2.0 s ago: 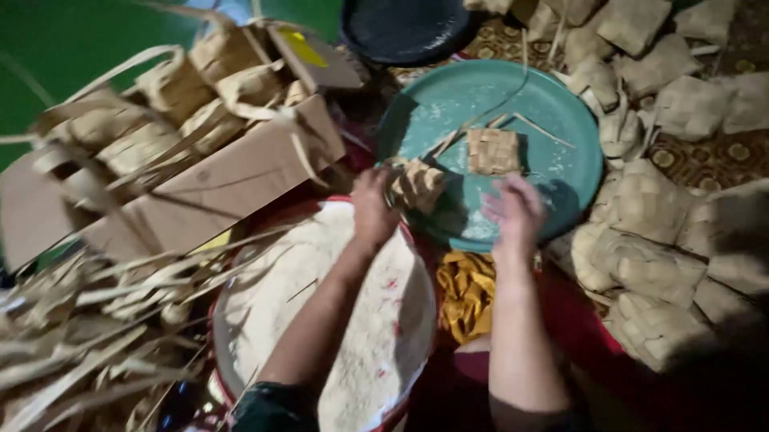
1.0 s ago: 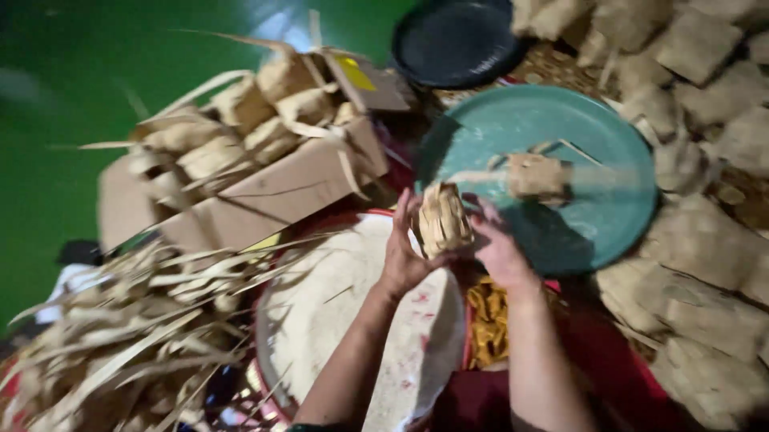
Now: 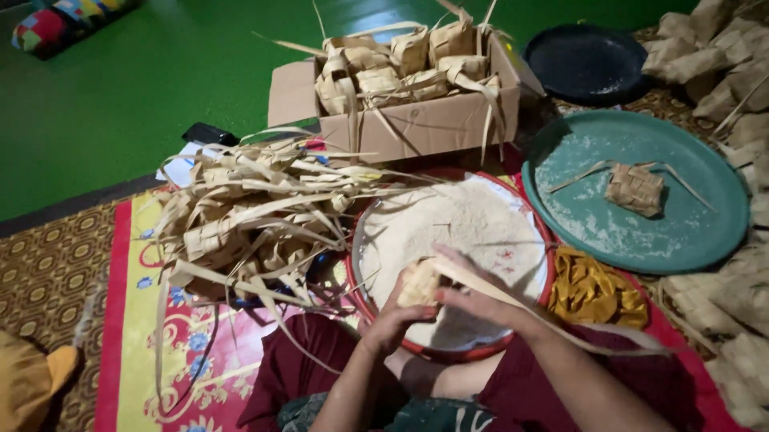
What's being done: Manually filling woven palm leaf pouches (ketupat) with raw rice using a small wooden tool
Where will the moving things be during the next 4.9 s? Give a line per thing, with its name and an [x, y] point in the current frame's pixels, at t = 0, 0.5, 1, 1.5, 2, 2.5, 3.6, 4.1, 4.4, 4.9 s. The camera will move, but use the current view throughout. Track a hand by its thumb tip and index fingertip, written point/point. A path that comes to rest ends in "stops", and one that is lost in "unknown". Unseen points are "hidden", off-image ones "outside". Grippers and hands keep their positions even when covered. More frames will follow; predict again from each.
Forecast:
small woven palm leaf pouch with long tail: [419, 286] [565, 189] [576, 190] [587, 192] [599, 194] stops
pale woven palm leaf pouch: [336, 91] [336, 91] [336, 91] [298, 105] [405, 258] [427, 287] [416, 283] [400, 280] [398, 284] [402, 290]
left hand: [426, 314]/[411, 270] [499, 365]/[533, 327] unknown
right hand: [440, 299]/[437, 248] [585, 177]/[583, 177] [344, 116]/[340, 111] [324, 119]/[308, 116] [452, 246]/[430, 232] [457, 286]/[467, 299] [423, 258]/[417, 257] [513, 226]/[508, 239] [447, 235]/[446, 246] [451, 199]/[440, 208]

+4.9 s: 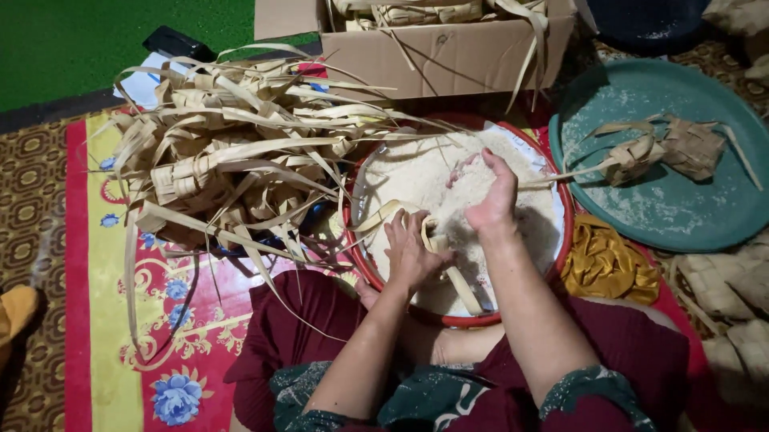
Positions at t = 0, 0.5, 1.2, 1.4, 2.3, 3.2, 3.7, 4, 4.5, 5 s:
left hand: [454, 256]/[428, 215] [455, 254]/[427, 214] [455, 255]/[427, 214] [454, 252]/[427, 213] [454, 250]/[430, 211] [454, 253]/[428, 213] [461, 252]/[438, 204] [461, 253]/[437, 205] [462, 258]/[438, 209] [456, 260]/[442, 213]
right hand: [490, 149]/[476, 158] [492, 217]/[492, 221] [495, 157]/[477, 159] [497, 142]/[479, 153] [471, 185]/[460, 191] [488, 161]/[476, 174] [466, 184]/[460, 191] [487, 154]/[476, 157] [442, 226]/[439, 212] [452, 211]/[447, 196]

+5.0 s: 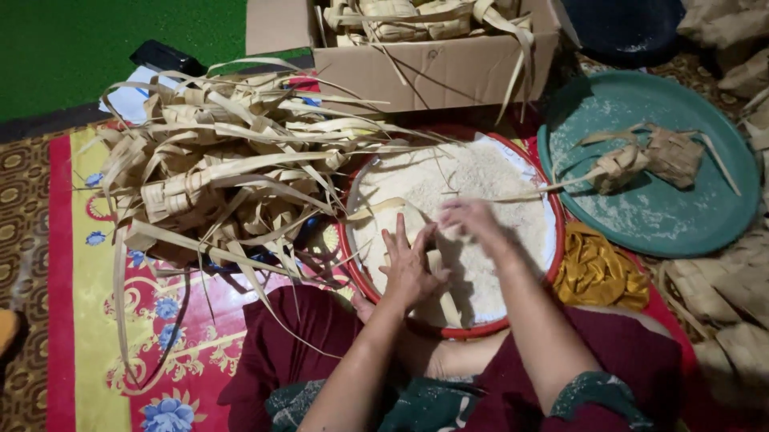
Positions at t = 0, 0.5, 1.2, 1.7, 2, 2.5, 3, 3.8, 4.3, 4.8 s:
left hand: [450, 273]/[435, 226] [450, 275]/[436, 228] [451, 279]/[438, 233] [445, 285]/[438, 248] [451, 283]/[439, 239] [450, 280]/[443, 233] stops
right hand: [445, 224]/[438, 209] [511, 269]/[509, 252] [488, 164]/[483, 164] [403, 241]/[369, 222] [467, 163]/[473, 159] [442, 181]/[444, 183] [411, 195]/[410, 193] [468, 199]/[455, 186] [430, 195]/[435, 197] [530, 189]/[520, 191]

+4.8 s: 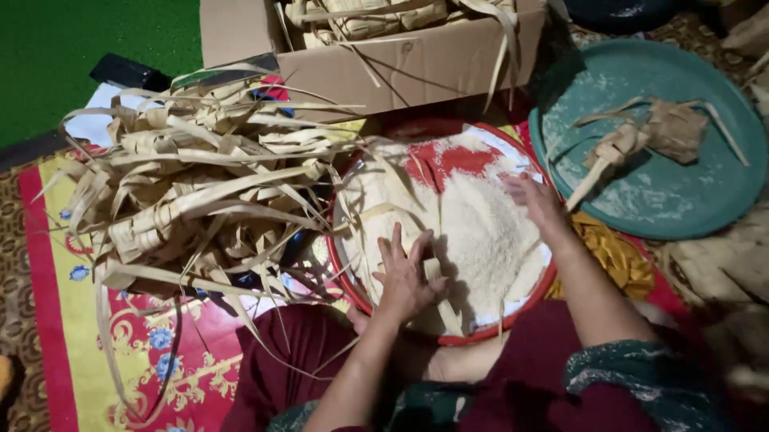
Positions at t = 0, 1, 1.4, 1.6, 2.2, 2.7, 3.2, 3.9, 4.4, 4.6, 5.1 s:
right hand: [512, 183]/[503, 185] [471, 174]/[458, 193] [467, 220]/[470, 234] [474, 219]/[465, 223] [477, 167]/[464, 186] [488, 192]/[482, 196] [474, 184]/[458, 184] [460, 221]/[452, 224] [467, 270]/[455, 253] [505, 205]/[506, 206] [459, 203]/[461, 205]

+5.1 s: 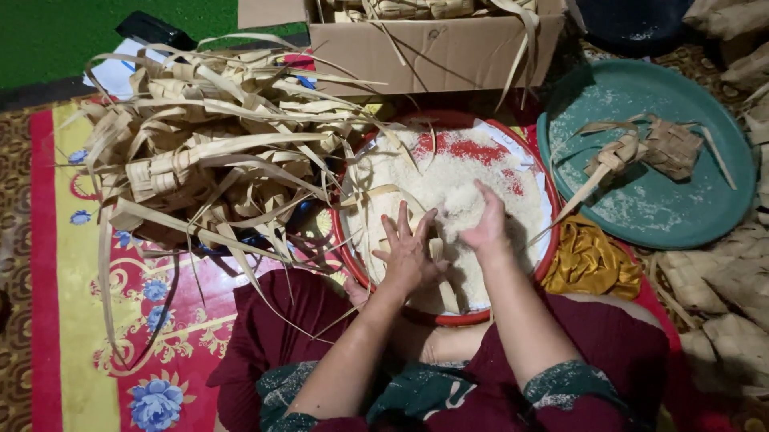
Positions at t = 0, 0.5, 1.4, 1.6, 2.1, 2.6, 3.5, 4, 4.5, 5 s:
left hand: [448, 265]/[435, 214] [450, 267]/[434, 218] [450, 267]/[435, 215] [449, 266]/[436, 214] [450, 266]/[436, 214] [448, 266]/[435, 214] [448, 267]/[431, 216] [443, 273]/[435, 218] [432, 253]/[425, 215] [423, 236]/[411, 193]
right hand: [473, 192]/[474, 195] [486, 155]/[476, 169] [491, 193]/[477, 192] [497, 164]/[482, 169] [480, 163]/[454, 168] [445, 179]/[449, 188] [475, 162]/[463, 174] [445, 262]/[449, 225] [461, 274]/[461, 270] [418, 294]/[421, 289]

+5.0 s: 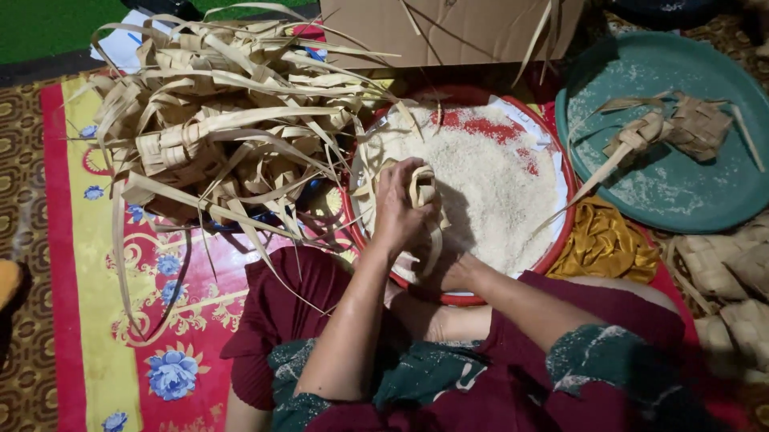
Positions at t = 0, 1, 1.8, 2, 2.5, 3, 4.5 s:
pale woven palm leaf pouch: [415, 202] [411, 213] [425, 226] [429, 226] [426, 227] stops
left hand: [433, 208]/[423, 163] [425, 218]/[410, 173] [452, 233]/[437, 192] [449, 213]/[437, 196] [455, 236]/[443, 191] [454, 241]/[444, 198] [453, 239]/[439, 197]
right hand: [428, 269]/[431, 264] [438, 209]/[445, 188] [447, 246]/[452, 234] [441, 233]/[453, 244] [452, 270]/[459, 273] [507, 203]/[504, 187] [497, 174]/[480, 182]

